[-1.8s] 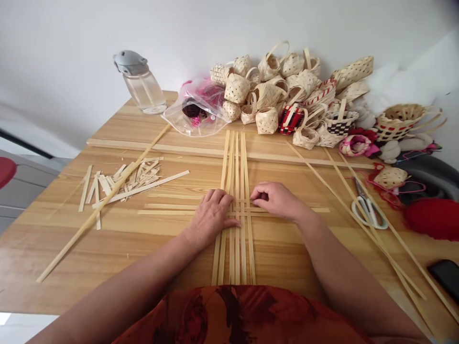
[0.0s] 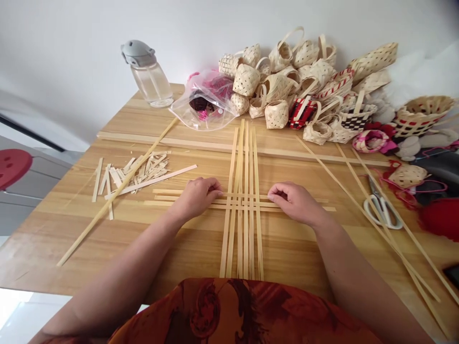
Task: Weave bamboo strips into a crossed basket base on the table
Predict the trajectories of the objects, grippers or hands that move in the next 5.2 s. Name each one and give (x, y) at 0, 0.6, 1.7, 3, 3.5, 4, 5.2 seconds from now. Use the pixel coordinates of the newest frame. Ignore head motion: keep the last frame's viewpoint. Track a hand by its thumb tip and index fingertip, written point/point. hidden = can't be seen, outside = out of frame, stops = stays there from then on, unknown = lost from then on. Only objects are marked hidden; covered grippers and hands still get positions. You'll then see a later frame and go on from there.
left hand: (221, 192)/(220, 194) (219, 191)/(210, 198) (218, 189)/(223, 191) (238, 213)/(240, 198) (238, 213)/(241, 199) (240, 215)/(231, 193) (229, 187)/(229, 178)
right hand: (271, 195)/(272, 201) (269, 196)/(270, 201) (268, 197)/(270, 201) (250, 208)/(249, 199) (250, 208)/(249, 202) (251, 208)/(243, 195) (328, 176)/(322, 172)

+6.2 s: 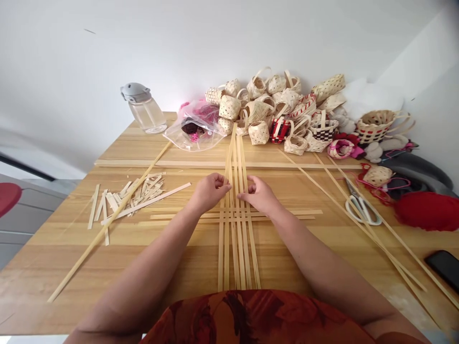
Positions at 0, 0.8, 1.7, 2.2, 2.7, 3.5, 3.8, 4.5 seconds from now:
long thin bamboo strip: (341, 208) (341, 208) (336, 196) (254, 193) (252, 196) (236, 201) (234, 201) (240, 200)
left hand: (232, 187)/(227, 186) (242, 176)/(241, 172) (237, 176)/(239, 174) (238, 180)/(242, 173) (235, 184)/(239, 175) (235, 183)/(237, 178) (235, 182)/(236, 176) (233, 210)/(233, 198)
right hand: (238, 195)/(242, 178) (237, 194)/(240, 187) (320, 188)/(318, 186) (252, 194)/(246, 191) (270, 197)/(266, 197) (254, 197)/(251, 199) (253, 198)/(250, 200) (252, 201)/(248, 200)

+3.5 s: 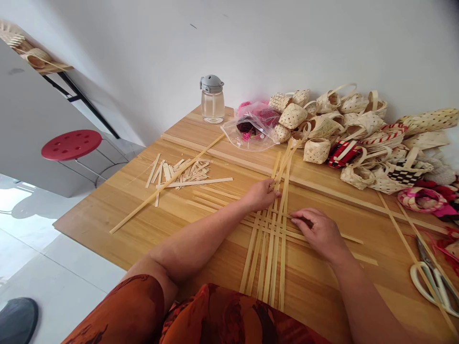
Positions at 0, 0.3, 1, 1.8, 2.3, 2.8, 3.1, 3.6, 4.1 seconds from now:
left hand: (279, 194)/(282, 190) (279, 193)/(281, 188) (270, 221)/(273, 208) (269, 227)/(270, 208) (269, 222)/(266, 207) (247, 198)/(242, 198) (244, 201)/(246, 195) (245, 197)/(245, 200) (245, 192)/(246, 194)

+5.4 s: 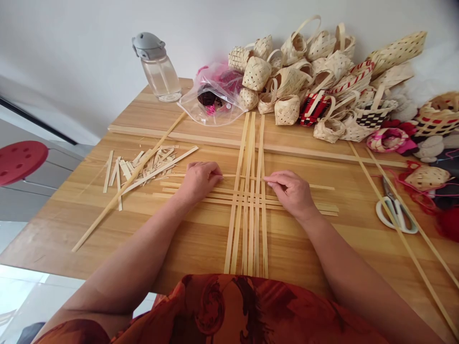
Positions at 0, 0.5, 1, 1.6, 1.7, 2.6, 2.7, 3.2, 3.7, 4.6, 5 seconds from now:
long thin bamboo strip: (248, 178) (248, 187) (249, 188) stops
short pale flat strip: (161, 169) (161, 169) (161, 169) (161, 169) (161, 169) (151, 169) (148, 169) (227, 237) (234, 269) (227, 285) (227, 288)
left hand: (221, 176)/(219, 178) (219, 181)/(225, 184) (248, 207)/(243, 186) (247, 206)/(240, 189) (247, 206)/(240, 189) (156, 170)/(156, 168) (155, 168)/(156, 167) (224, 209)/(220, 200) (232, 233)/(229, 204) (230, 236)/(228, 213) (229, 238)/(227, 215)
right hand: (271, 181)/(264, 180) (271, 189)/(263, 189) (259, 195)/(255, 185) (253, 197)/(252, 192) (253, 197)/(252, 193) (254, 197)/(251, 194) (254, 197)/(250, 195) (253, 196)/(251, 193) stops

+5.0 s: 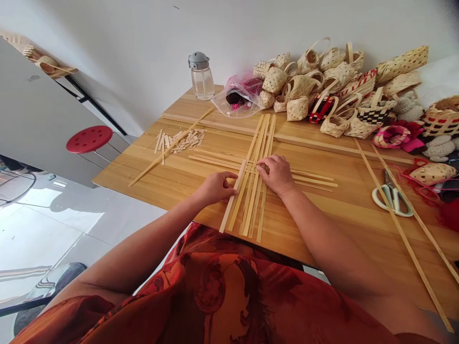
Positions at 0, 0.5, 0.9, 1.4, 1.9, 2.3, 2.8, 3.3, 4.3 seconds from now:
short pale flat strip: (232, 195) (233, 194) (233, 193) (233, 192) (246, 154) (254, 137) (255, 137) (254, 134) (179, 138)
left hand: (237, 193)/(238, 179) (237, 192)/(238, 179) (237, 191)/(238, 179) (238, 191)/(239, 179) (249, 152)/(247, 143) (256, 136)/(254, 129) (257, 137)/(257, 130) (255, 134)/(254, 128) (245, 153)/(246, 154)

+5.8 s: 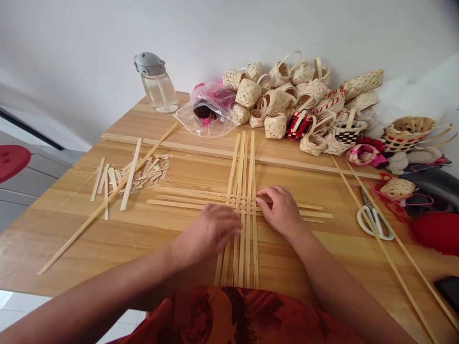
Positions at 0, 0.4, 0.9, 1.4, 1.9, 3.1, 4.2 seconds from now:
left hand: (239, 231)/(244, 227) (226, 193)/(221, 196) (226, 191)/(223, 194) (229, 196)/(222, 196) (230, 196)/(221, 198) (230, 195)/(221, 195) (234, 208)/(239, 195)

